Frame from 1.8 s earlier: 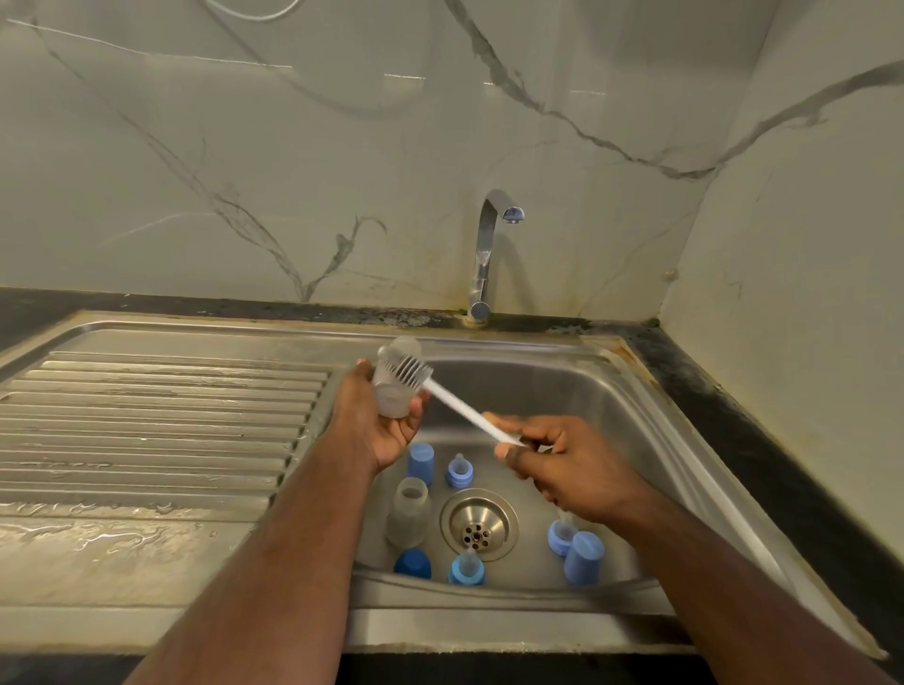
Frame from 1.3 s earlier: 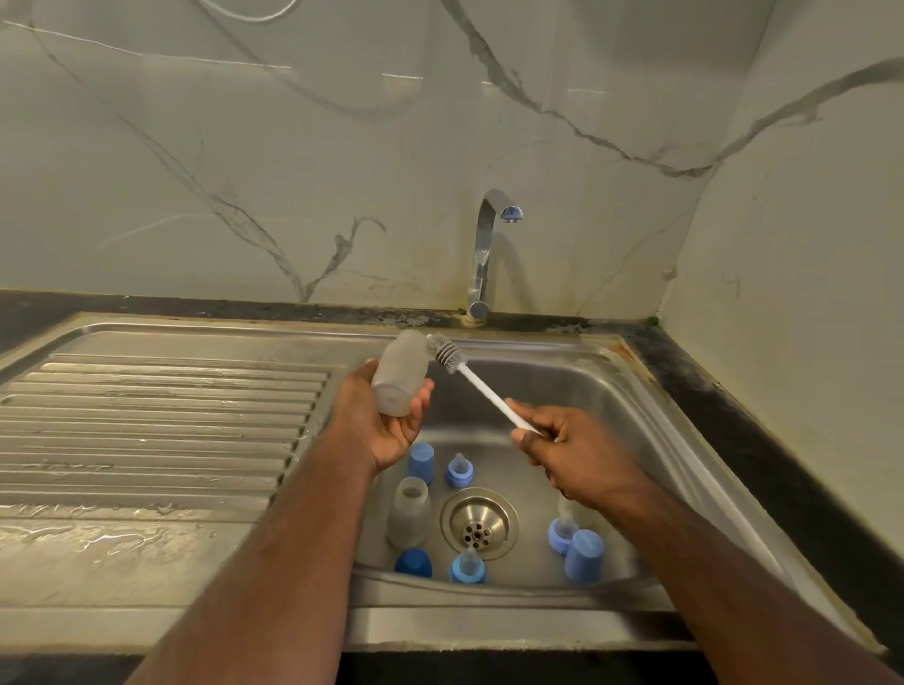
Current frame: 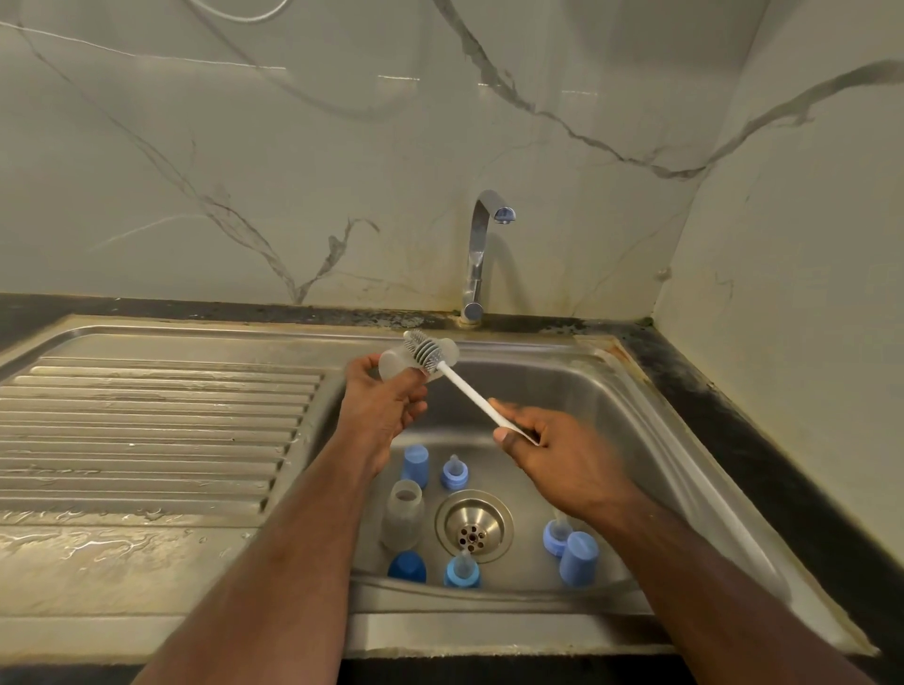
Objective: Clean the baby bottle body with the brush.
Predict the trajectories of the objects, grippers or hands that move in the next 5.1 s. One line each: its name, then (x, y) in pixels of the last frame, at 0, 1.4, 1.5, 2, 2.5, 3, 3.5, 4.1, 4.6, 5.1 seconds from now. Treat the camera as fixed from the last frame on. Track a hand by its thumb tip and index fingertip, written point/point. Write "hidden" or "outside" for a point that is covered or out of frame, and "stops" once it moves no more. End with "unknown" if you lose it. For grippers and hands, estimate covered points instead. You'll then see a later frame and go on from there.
translucent baby bottle body: (418, 360) (411, 366) (414, 367) (400, 361) (398, 362) (410, 371) (420, 382) (423, 376) (419, 373) (424, 361)
white and grey bottle brush: (489, 410) (493, 402) (500, 402) (482, 410) (482, 408) (491, 399) (496, 398) (508, 396) (489, 404) (508, 395)
left hand: (424, 369)/(390, 357) (406, 352)/(406, 339) (406, 352)/(397, 334) (386, 347)/(381, 328) (384, 351)/(378, 331) (394, 350)/(394, 328) (408, 358)/(412, 340) (435, 377)/(421, 342) (419, 356)/(419, 348) (412, 349)/(422, 339)
right hand: (500, 424)/(491, 392) (507, 420)/(497, 388) (508, 419)/(501, 384) (499, 429)/(488, 395) (499, 427)/(488, 392) (499, 415)/(492, 378) (505, 413)/(500, 380) (517, 414)/(511, 382) (500, 423)/(491, 392) (512, 412)/(504, 378)

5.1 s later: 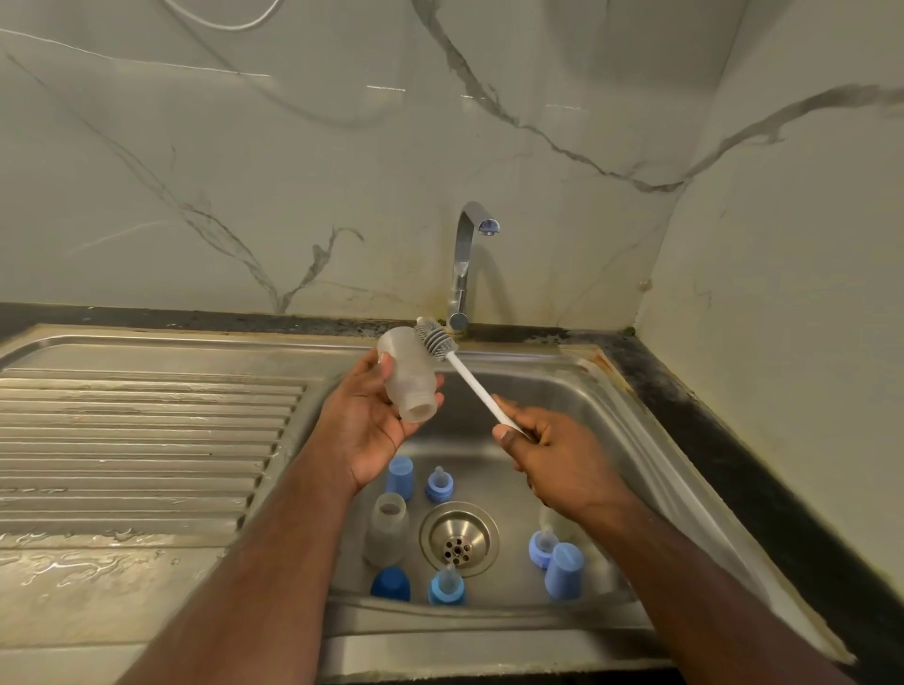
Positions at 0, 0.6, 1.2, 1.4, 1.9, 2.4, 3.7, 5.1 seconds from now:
translucent baby bottle body: (408, 373) (393, 372) (390, 373) (388, 375) (379, 371) (377, 371) (379, 369) (400, 382)
white and grey bottle brush: (493, 407) (491, 415) (469, 420) (469, 419) (471, 425) (483, 418) (470, 419) (489, 415)
left hand: (396, 360)/(406, 350) (389, 356)/(395, 342) (375, 359)/(387, 352) (376, 359)/(386, 351) (358, 360)/(363, 345) (372, 353)/(377, 348) (366, 345)/(391, 353) (389, 366)/(397, 385)
right hand: (496, 423)/(488, 389) (498, 432)/(488, 400) (481, 444)/(467, 413) (478, 437)/(466, 403) (485, 446)/(471, 415) (489, 437)/(477, 405) (480, 444)/(466, 411) (498, 427)/(491, 394)

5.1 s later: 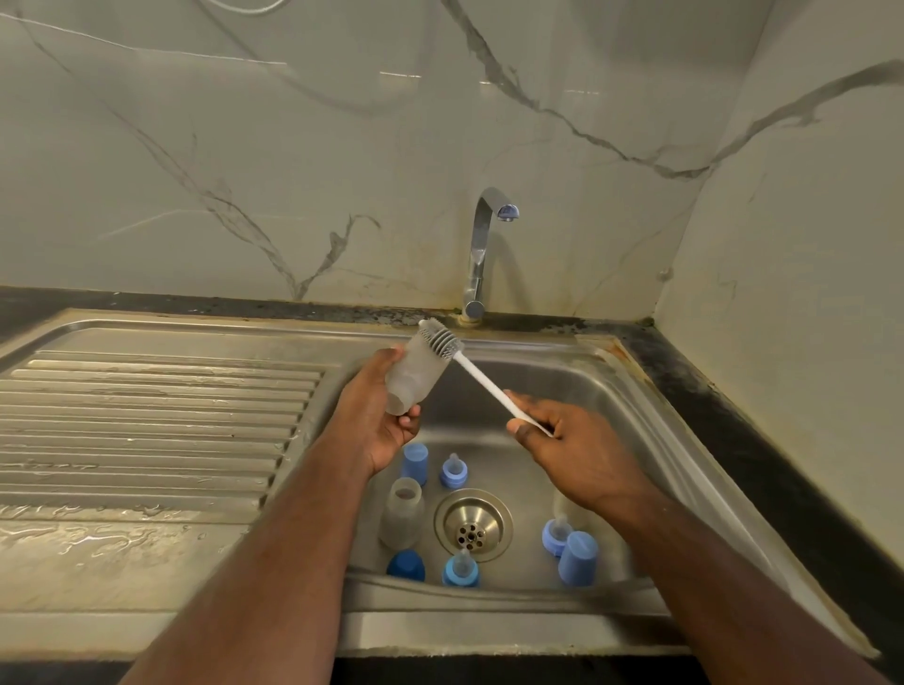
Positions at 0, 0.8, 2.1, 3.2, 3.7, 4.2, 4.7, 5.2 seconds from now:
translucent baby bottle body: (417, 369) (433, 374) (416, 364) (406, 362) (407, 363) (402, 362) stops
white and grey bottle brush: (506, 403) (513, 401) (498, 409) (489, 412) (508, 399) (485, 410) (490, 410) (482, 415)
left hand: (406, 352)/(414, 371) (418, 347)/(426, 359) (398, 344)/(423, 364) (373, 344)/(413, 364) (385, 354)/(426, 373) (393, 362)/(422, 365) (384, 355)/(419, 369) (389, 360)/(420, 366)
right hand: (515, 414)/(509, 382) (520, 411)/(517, 379) (509, 430)/(499, 397) (506, 433)/(490, 403) (512, 420)/(503, 389) (502, 435)/(486, 403) (503, 430)/(491, 398) (499, 434)/(485, 401)

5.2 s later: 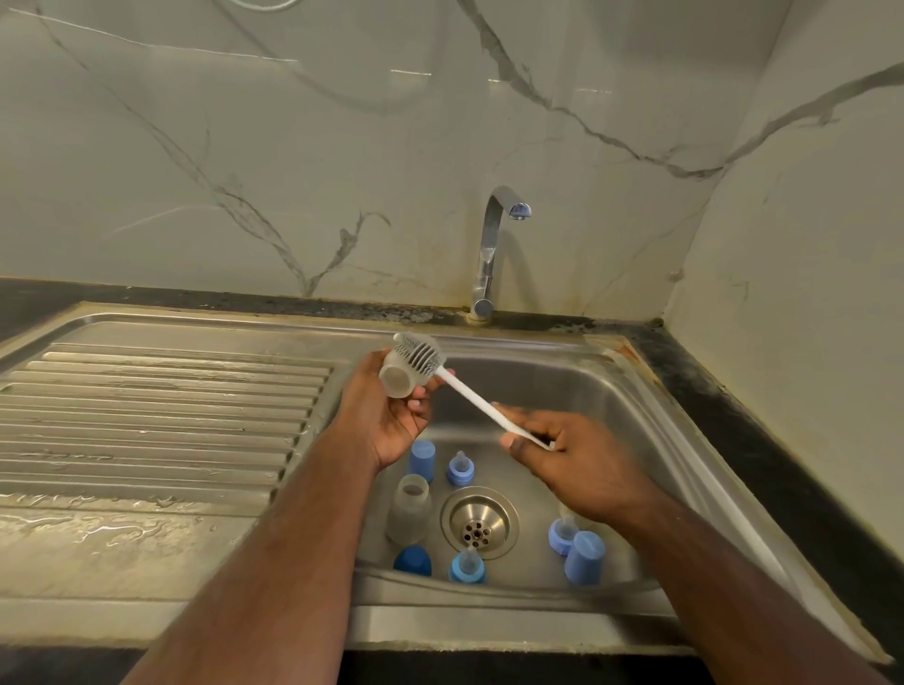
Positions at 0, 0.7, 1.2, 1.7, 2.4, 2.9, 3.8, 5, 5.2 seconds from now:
translucent baby bottle body: (410, 366) (410, 366) (406, 364) (391, 356) (416, 353) (415, 349) (410, 351) (421, 353) (419, 349)
white and grey bottle brush: (492, 412) (512, 405) (510, 410) (508, 417) (498, 416) (504, 423) (499, 426) (492, 427) (490, 429)
left hand: (399, 357)/(430, 364) (395, 355)/(426, 368) (389, 351)/(419, 366) (388, 346)/(376, 347) (420, 356)/(398, 337) (414, 351)/(392, 331) (403, 349)/(388, 334) (426, 353)/(424, 356) (419, 346)/(424, 352)
right hand: (508, 432)/(495, 400) (518, 422)/(509, 389) (515, 425)/(506, 392) (521, 420)/(508, 391) (511, 424)/(502, 399) (523, 428)/(501, 420) (513, 436)/(494, 418) (498, 432)/(478, 415) (496, 429)/(473, 415)

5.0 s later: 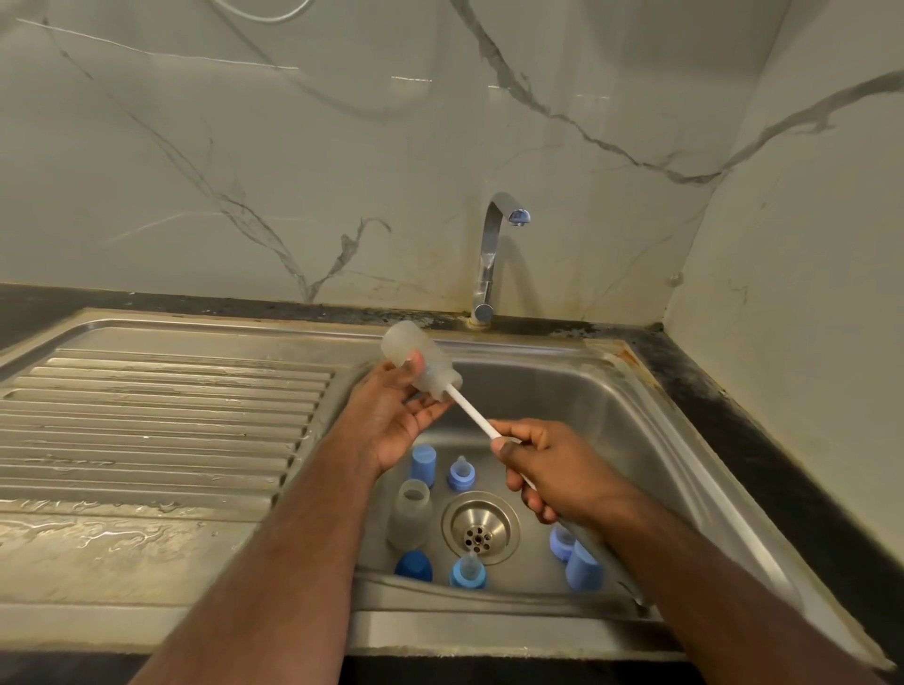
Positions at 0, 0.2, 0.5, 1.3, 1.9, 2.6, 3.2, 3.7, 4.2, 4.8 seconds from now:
translucent baby bottle body: (421, 359) (419, 354) (411, 349) (419, 353) (426, 354) (415, 357) (402, 351) (389, 353) (399, 359) (398, 352)
white and grey bottle brush: (492, 432) (490, 434) (490, 429) (493, 428) (492, 430) (487, 435) (489, 437) (503, 425) (503, 424) (507, 415)
left hand: (426, 358)/(424, 361) (419, 352)/(424, 357) (409, 349)/(414, 351) (415, 351)/(423, 360) (420, 353)/(431, 363) (419, 357)/(400, 349) (405, 350)/(388, 346) (390, 350)/(385, 350) (404, 349)/(401, 353) (399, 343)/(403, 347)
right hand: (498, 437)/(478, 420) (496, 434)/(473, 420) (505, 440)/(475, 434) (502, 433)/(483, 417) (496, 433)/(476, 414) (492, 444)/(476, 412) (502, 446)/(480, 411) (522, 436)/(500, 402) (515, 435)/(496, 400) (521, 429)/(504, 393)

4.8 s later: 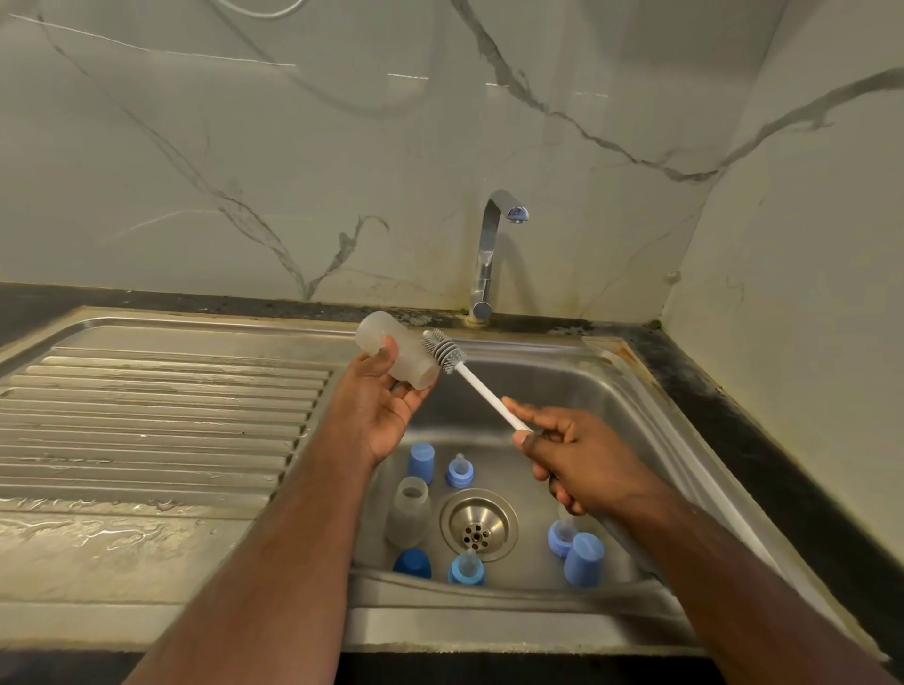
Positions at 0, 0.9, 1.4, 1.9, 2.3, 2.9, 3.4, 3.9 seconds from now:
translucent baby bottle body: (397, 350) (403, 354) (421, 359) (425, 364) (433, 368) (403, 365) (420, 367) (430, 372)
left hand: (397, 341)/(402, 345) (393, 348)/(400, 342) (398, 339)/(421, 351) (411, 341)/(423, 346) (426, 352)/(422, 361) (409, 353)/(371, 347) (408, 346)/(414, 350) (418, 352)/(422, 355)

